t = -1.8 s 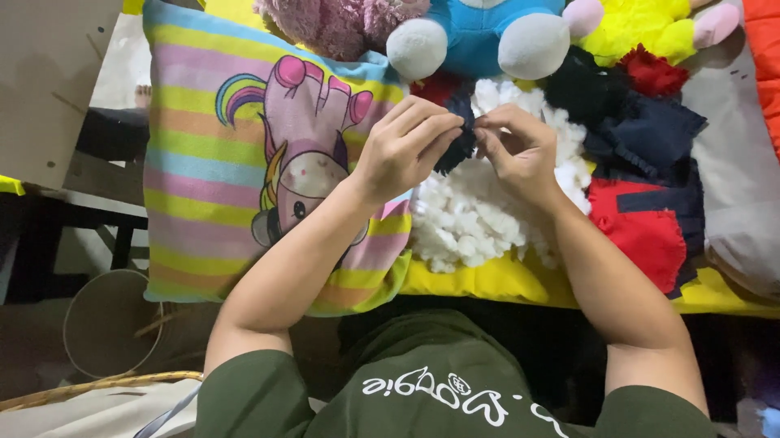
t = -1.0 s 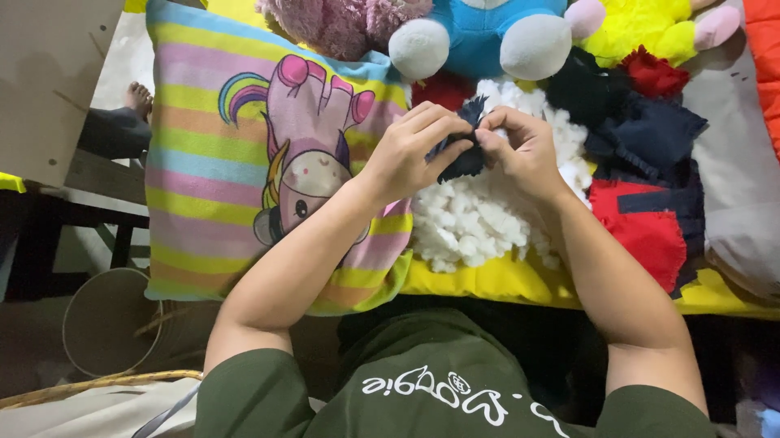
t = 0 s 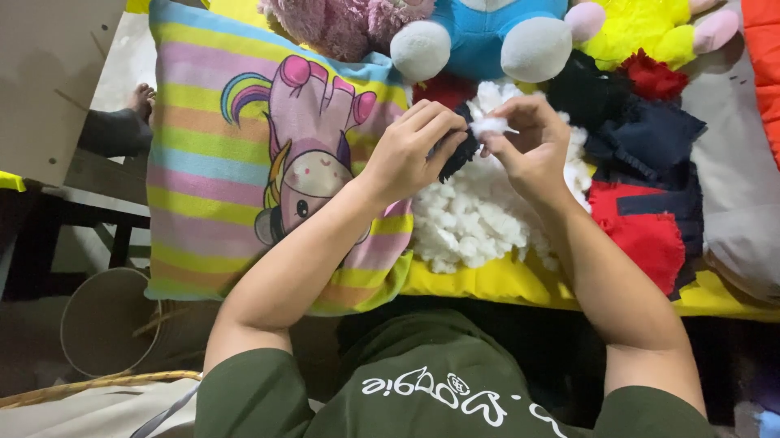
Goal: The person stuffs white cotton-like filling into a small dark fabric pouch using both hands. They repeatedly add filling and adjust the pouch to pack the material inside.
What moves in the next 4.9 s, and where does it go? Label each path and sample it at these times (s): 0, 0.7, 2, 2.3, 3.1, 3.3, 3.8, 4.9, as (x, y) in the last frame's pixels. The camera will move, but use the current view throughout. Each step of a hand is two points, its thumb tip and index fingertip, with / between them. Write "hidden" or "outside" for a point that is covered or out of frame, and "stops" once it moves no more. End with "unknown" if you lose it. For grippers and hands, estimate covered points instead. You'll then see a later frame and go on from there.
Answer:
right hand: (485, 132)/(497, 115) (476, 138)/(482, 117) (474, 135)/(478, 106) (480, 127)/(491, 117) (474, 133)/(479, 124) (470, 144)/(478, 122) (478, 133)/(475, 127) (476, 132)/(483, 127)

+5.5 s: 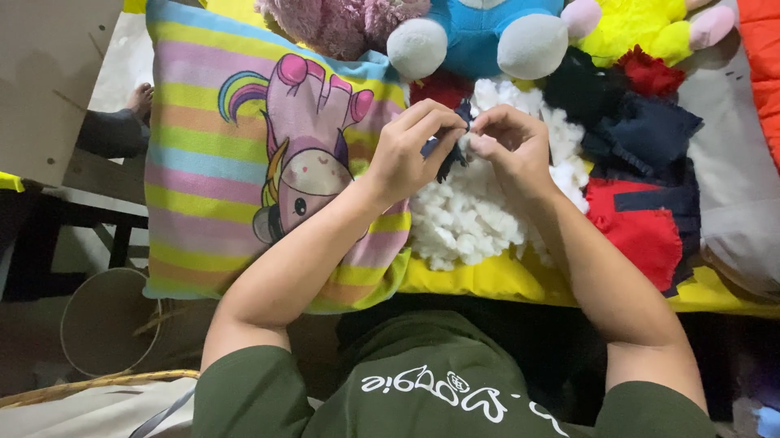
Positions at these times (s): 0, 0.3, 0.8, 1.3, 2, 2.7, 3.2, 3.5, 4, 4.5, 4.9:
small dark navy fabric pouch: (451, 148) (454, 150) (449, 147) (458, 149) (459, 149) (454, 144) (459, 146) (460, 147) (457, 144) (459, 146) (465, 133)
tuft of white cotton filling: (469, 141) (475, 134) (474, 134) (484, 132) (476, 125) (475, 126) (480, 127) (480, 128) (478, 136) (475, 128) (474, 128)
left hand: (458, 124)/(462, 129) (462, 128)/(466, 131) (457, 120)/(461, 124) (462, 124)/(465, 129) (465, 127)/(469, 129) (459, 121)/(465, 125) (465, 129)/(470, 128) (467, 132)/(471, 134) (463, 127)/(468, 127) (468, 133)/(473, 130) (471, 131)/(476, 121)
right hand: (470, 142)/(472, 130) (474, 129)/(476, 117) (457, 146)/(470, 119) (474, 136)/(478, 125) (477, 133)/(482, 124) (480, 128)/(477, 122) (473, 132)/(476, 117) (475, 131)/(479, 120) (478, 130)/(475, 125) (474, 128)/(477, 119) (480, 122)/(490, 111)

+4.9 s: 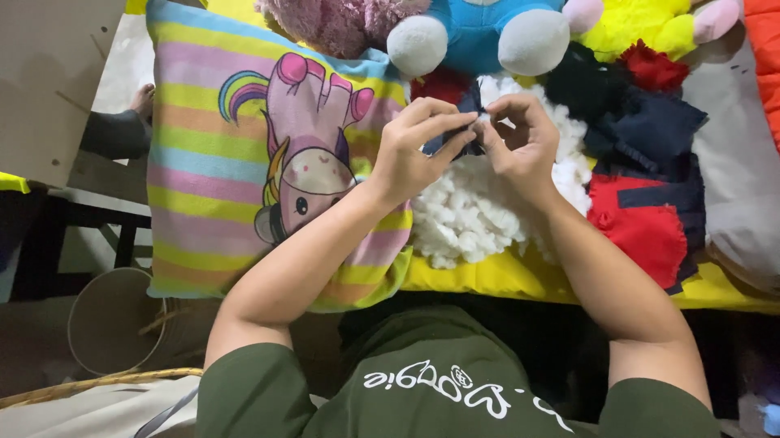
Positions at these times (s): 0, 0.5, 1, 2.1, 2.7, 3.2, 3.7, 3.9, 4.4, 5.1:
left hand: (469, 129)/(475, 119) (461, 121)/(460, 118) (460, 123)/(467, 120) (467, 128)/(472, 129) (462, 126)/(469, 126) (467, 132)/(472, 132) (469, 131)/(473, 131) (470, 131)/(474, 132) (469, 130)/(475, 138) (461, 118)/(469, 114)
right hand: (479, 120)/(489, 109) (477, 126)/(476, 116) (470, 125)/(479, 120) (482, 125)/(481, 122) (474, 126)/(482, 123) (473, 126)/(479, 124) (477, 125)/(481, 121) (472, 126)/(475, 117) (471, 122)/(478, 121) (483, 123)/(486, 117)

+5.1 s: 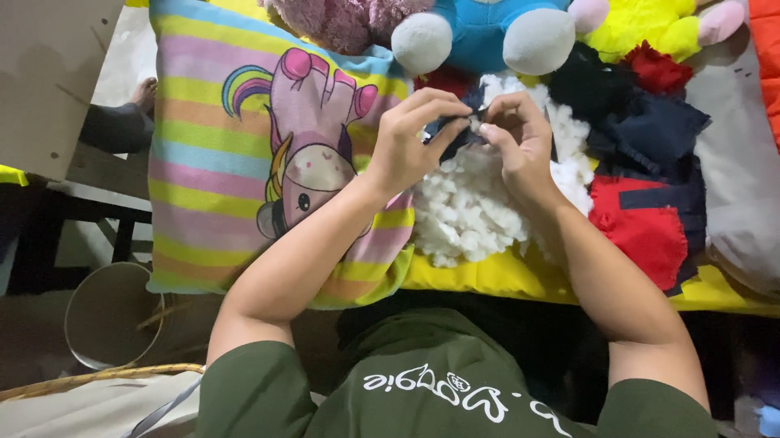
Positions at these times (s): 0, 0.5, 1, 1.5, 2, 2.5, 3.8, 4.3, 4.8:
left hand: (465, 117)/(473, 113) (487, 163)/(480, 94) (464, 130)/(478, 112) (461, 121)/(469, 115) (456, 108)/(462, 114) (456, 109)/(463, 110) (465, 132)/(466, 120) (465, 124)/(459, 115) (454, 120)/(457, 124)
right hand: (486, 123)/(489, 116) (489, 112)/(493, 110) (482, 115)/(482, 113) (458, 134)/(472, 125) (458, 131)/(470, 120) (467, 130)/(474, 128) (482, 130)/(485, 127) (473, 138)/(478, 132) (471, 147)/(471, 128)

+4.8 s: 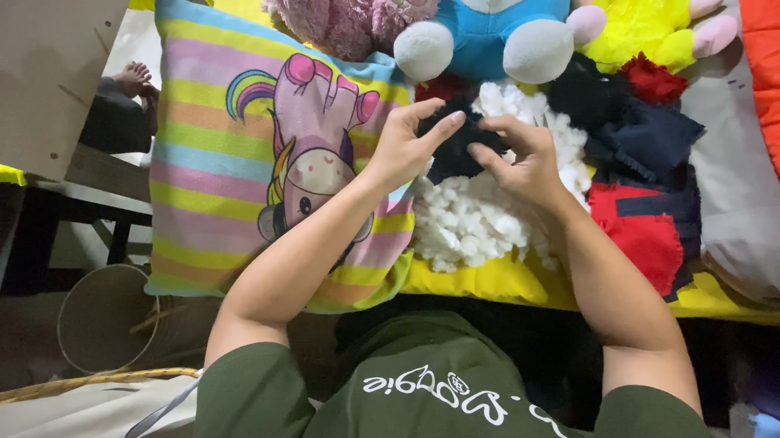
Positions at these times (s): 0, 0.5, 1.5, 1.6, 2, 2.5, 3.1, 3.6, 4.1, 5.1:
small dark navy fabric pouch: (461, 139) (469, 111) (460, 132) (459, 132) (455, 124) (434, 93) (428, 98) (387, 84) (412, 85) (456, 127)
left hand: (455, 117)/(457, 121) (455, 113)/(446, 93) (464, 121)/(467, 118) (462, 120)/(466, 118) (455, 114)/(459, 114) (426, 92)/(426, 81) (422, 91)/(424, 83) (368, 74)/(373, 60) (405, 76)/(408, 70) (459, 114)/(465, 113)
right hand: (471, 145)/(472, 126) (485, 141)/(489, 114) (480, 129)/(476, 125) (479, 129)/(479, 125) (484, 120)/(492, 109) (508, 136)/(503, 113) (451, 134)/(452, 130) (438, 115)/(420, 94) (451, 114)/(450, 107) (463, 136)/(467, 121)

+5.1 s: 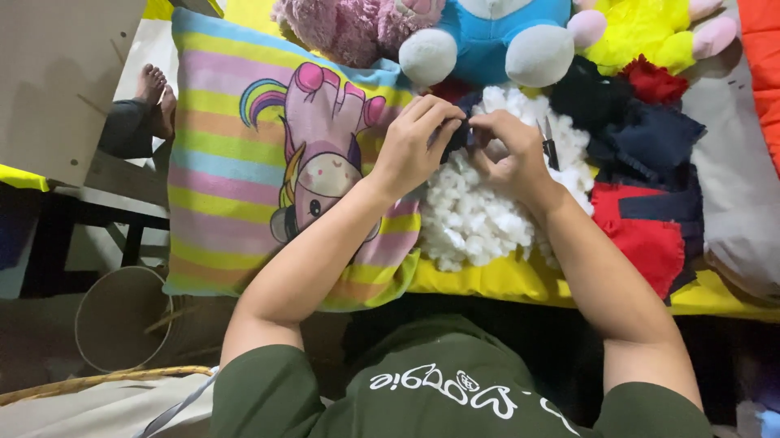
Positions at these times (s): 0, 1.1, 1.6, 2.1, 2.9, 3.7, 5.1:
right hand: (463, 137)/(467, 122) (486, 140)/(475, 125) (480, 126)/(474, 125) (478, 128)/(478, 122) (486, 128)/(474, 129) (481, 124)/(480, 121) (475, 124)/(483, 119)

